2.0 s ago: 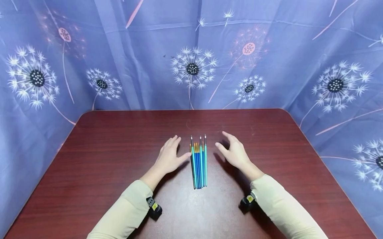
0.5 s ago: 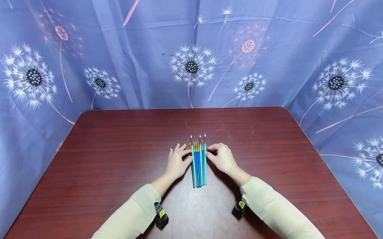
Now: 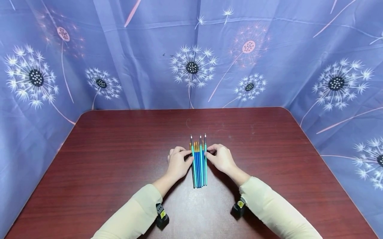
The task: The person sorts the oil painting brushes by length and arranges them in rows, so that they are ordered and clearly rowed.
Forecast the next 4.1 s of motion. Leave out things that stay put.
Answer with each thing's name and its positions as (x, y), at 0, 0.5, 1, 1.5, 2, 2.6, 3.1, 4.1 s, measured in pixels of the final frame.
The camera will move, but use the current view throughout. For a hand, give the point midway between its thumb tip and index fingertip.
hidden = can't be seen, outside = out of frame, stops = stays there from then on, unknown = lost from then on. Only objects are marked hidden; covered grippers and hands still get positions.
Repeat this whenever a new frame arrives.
mint green paintbrush: (206, 159) (206, 160) (208, 160) (210, 159) (211, 156) (217, 150) (219, 147) (223, 133)
right hand: (208, 152) (208, 154) (210, 155) (210, 153) (213, 153) (218, 146) (221, 142) (226, 129)

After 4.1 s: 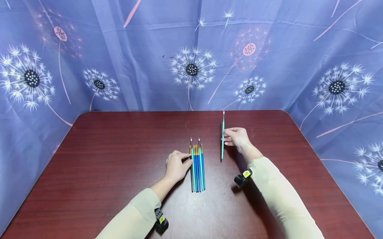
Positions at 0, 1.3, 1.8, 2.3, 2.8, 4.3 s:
mint green paintbrush: (223, 136) (221, 128) stops
right hand: (226, 131) (223, 124) (223, 125) (222, 125) (222, 125) (212, 148)

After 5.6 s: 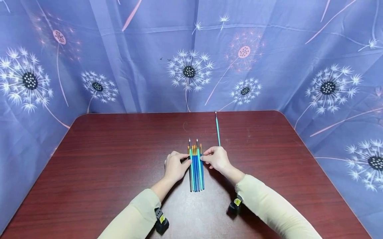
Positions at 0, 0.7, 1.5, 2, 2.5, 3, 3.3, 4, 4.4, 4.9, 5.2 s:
blue paintbrush: (202, 167) (209, 164) (210, 161) (212, 161) (215, 162) (220, 165) (224, 168) (230, 173) (232, 175) stops
right hand: (204, 158) (206, 158) (208, 154) (210, 152) (215, 152) (222, 155) (225, 158) (231, 164) stops

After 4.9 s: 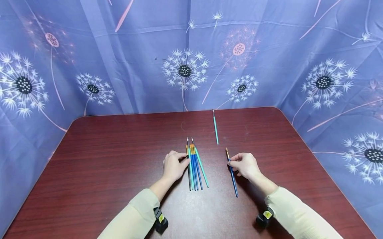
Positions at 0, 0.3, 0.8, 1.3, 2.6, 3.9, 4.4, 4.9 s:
right hand: (231, 163) (231, 163) (231, 163) (231, 160) (211, 160) (201, 163) (202, 162) (199, 164)

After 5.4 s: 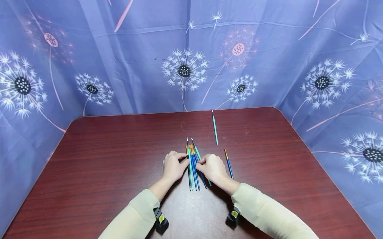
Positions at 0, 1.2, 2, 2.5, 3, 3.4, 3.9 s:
blue paintbrush: (199, 167) (203, 160) (209, 158) (221, 155) (230, 156) (234, 159) (235, 160)
right hand: (199, 165) (203, 159) (211, 155) (221, 154) (231, 155) (236, 156) (238, 159)

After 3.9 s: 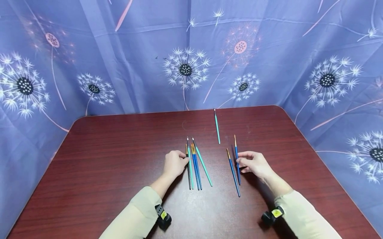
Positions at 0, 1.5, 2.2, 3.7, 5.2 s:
blue paintbrush: (238, 160) (238, 169) stops
right hand: (240, 158) (239, 166) (235, 168) (216, 158) (200, 165)

